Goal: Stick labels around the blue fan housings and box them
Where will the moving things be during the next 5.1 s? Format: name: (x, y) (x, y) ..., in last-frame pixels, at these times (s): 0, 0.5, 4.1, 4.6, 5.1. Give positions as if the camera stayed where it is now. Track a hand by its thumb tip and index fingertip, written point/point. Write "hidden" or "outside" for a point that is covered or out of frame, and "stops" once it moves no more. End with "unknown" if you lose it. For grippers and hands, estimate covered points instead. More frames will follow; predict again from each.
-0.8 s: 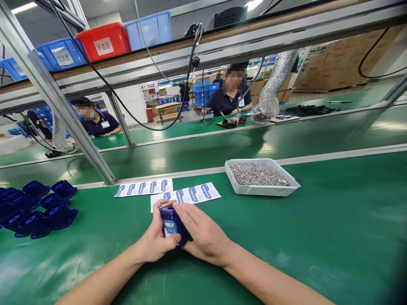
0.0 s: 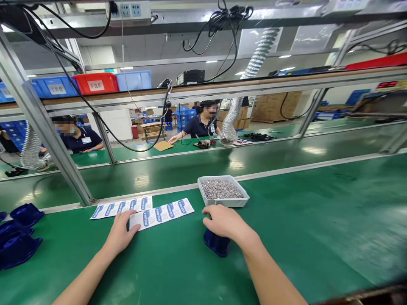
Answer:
blue fan housing: (217, 240) (235, 221) stops
blue fan housing: (18, 250) hidden (50, 233) (96, 237) (150, 241)
white backing sheet of labels: (162, 214) (160, 216) (143, 208) stops
left hand: (138, 223)/(137, 212) (140, 225)/(138, 212) (82, 227)/(64, 213) (146, 214)/(142, 195) (171, 259)/(162, 223)
right hand: (207, 218)/(205, 218) (203, 195)/(209, 194) unknown

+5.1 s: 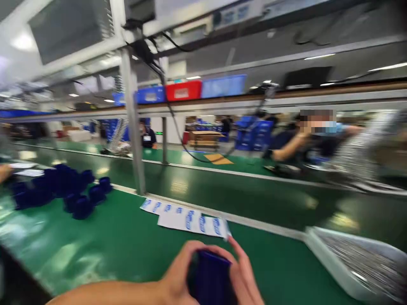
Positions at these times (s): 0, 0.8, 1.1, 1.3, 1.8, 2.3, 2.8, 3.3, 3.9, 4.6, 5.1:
blue fan housing: (211, 278) (221, 302) (201, 255) (204, 265) (197, 255) (197, 256) (199, 259) stops
blue and white label: hidden (231, 220) (227, 226) (250, 219) (225, 252) (223, 265) (218, 278) stops
left hand: outside/(217, 256) outside/(216, 264) (212, 290)/(196, 235) (211, 295)/(199, 239) (199, 273)/(202, 236) (198, 273)/(202, 233) (200, 280)/(205, 236) stops

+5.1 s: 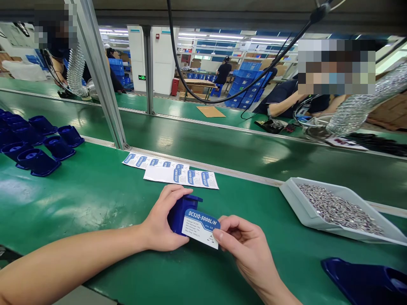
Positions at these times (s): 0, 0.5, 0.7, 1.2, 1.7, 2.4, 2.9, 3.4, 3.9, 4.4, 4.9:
blue fan housing: (184, 215) (184, 215) (183, 216) (183, 215) (183, 215) (183, 215) (186, 216) (194, 226) (193, 221) (193, 211) (196, 205)
blue and white label: (201, 228) (201, 228) (201, 228) (200, 228) (201, 227) (200, 226) (199, 225) (202, 235) (199, 227) (200, 216) (205, 207)
left hand: (187, 230)/(194, 191) (186, 230)/(193, 191) (186, 231)/(194, 191) (186, 232)/(194, 191) (185, 232)/(193, 191) (185, 232)/(194, 191) (187, 228)/(194, 194) (191, 232)/(208, 213) (190, 230)/(204, 207) (193, 218)/(192, 192) (192, 226)/(186, 186)
right hand: (212, 230)/(217, 237) (212, 230)/(217, 237) (212, 231)/(217, 237) (211, 228)/(216, 236) (211, 228)/(216, 237) (210, 227)/(216, 235) (212, 216)/(215, 222) (194, 221)/(196, 201) (183, 235)/(194, 201) (204, 216)/(199, 191) (196, 231)/(196, 199)

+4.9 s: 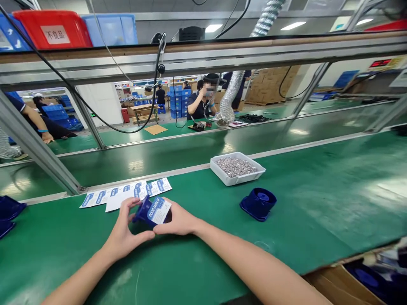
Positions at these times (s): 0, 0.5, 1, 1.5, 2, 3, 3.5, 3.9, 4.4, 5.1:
blue fan housing: (151, 213) (149, 219) (147, 223) (145, 229) (146, 228) (151, 232) (154, 238) (151, 238) (154, 226) (147, 225)
blue and white label: (159, 210) (153, 217) (151, 222) (150, 232) (149, 229) (153, 233) (156, 240) (153, 246) (158, 231) (149, 231)
left hand: (153, 231)/(141, 201) (149, 232)/(146, 212) (150, 233)/(145, 217) (149, 222)/(142, 200) (143, 215)/(142, 205) (139, 218)/(148, 208) (147, 225)/(152, 206) (141, 236)/(148, 206) (141, 231)/(148, 206) (139, 224)/(143, 212)
right hand: (154, 233)/(152, 208) (155, 233)/(149, 209) (152, 236)/(148, 208) (148, 218)/(149, 220) (145, 245)/(154, 224) (141, 249)/(146, 227) (146, 227)/(153, 227) (157, 231)/(150, 216) (164, 219)/(146, 213) (152, 225)/(142, 212)

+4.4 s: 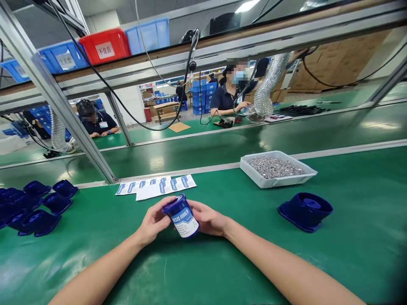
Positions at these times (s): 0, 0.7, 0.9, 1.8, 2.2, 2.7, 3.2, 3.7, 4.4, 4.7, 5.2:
blue fan housing: (182, 217) (175, 215) (173, 214) (171, 210) (172, 208) (170, 211) (173, 207) (247, 210) (274, 207) stops
white backing sheet of labels: (166, 187) (166, 187) (166, 187) (166, 187) (166, 187) (166, 187) (166, 187) (168, 186) (170, 187) (183, 195) (192, 202)
blue and white label: (184, 223) (176, 221) (172, 221) (169, 218) (172, 214) (167, 217) (170, 212) (209, 211) (276, 209) stops
blue and white label: hidden hidden hidden hidden hidden hidden hidden (163, 186) (162, 187) (174, 197) (178, 203)
left hand: (170, 219)/(175, 198) (168, 214)/(170, 203) (170, 211)/(169, 205) (177, 219)/(169, 204) (175, 224)/(166, 189) (174, 211)/(164, 196) (184, 231)/(162, 189) (152, 193)/(147, 179) (151, 195)/(153, 180) (162, 201)/(167, 193) (164, 202)/(171, 195)
right hand: (193, 212)/(173, 204) (181, 216)/(169, 203) (175, 216)/(168, 200) (176, 214)/(171, 198) (179, 209)/(171, 193) (175, 215)/(172, 192) (177, 203)/(175, 186) (242, 195)/(234, 181) (185, 211)/(183, 205) (184, 201)/(180, 199) (186, 201)/(181, 204)

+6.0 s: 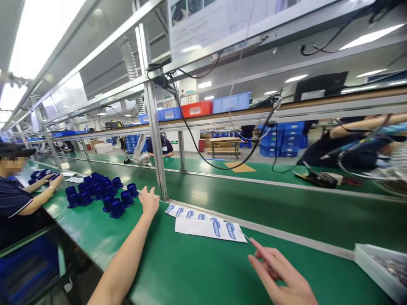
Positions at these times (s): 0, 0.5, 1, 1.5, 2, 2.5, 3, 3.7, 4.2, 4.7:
blue fan housing: (127, 199) (138, 197) (195, 207) (253, 293) outside (238, 274) (233, 263) (233, 271) (238, 277) (227, 255)
blue and white label: (247, 237) (241, 237) (247, 225) (258, 230) (253, 229) (262, 228) (258, 227) (246, 237) (251, 228) (248, 230)
left hand: (158, 197)/(155, 189) (144, 192)/(137, 189) (196, 216)/(193, 202) outside/(243, 258) outside/(253, 284) outside/(233, 255) (239, 288)/(226, 244) (231, 291)/(238, 257) (240, 301)/(233, 255) (235, 283)/(221, 237)
right hand: (251, 260)/(248, 238) (247, 262)/(237, 239) (244, 252)/(247, 229) (272, 246)/(257, 234) (274, 253)/(263, 239) (252, 257)/(268, 237) (244, 284)/(263, 238) (226, 281)/(245, 236) (238, 268)/(253, 236) (243, 302)/(256, 236)

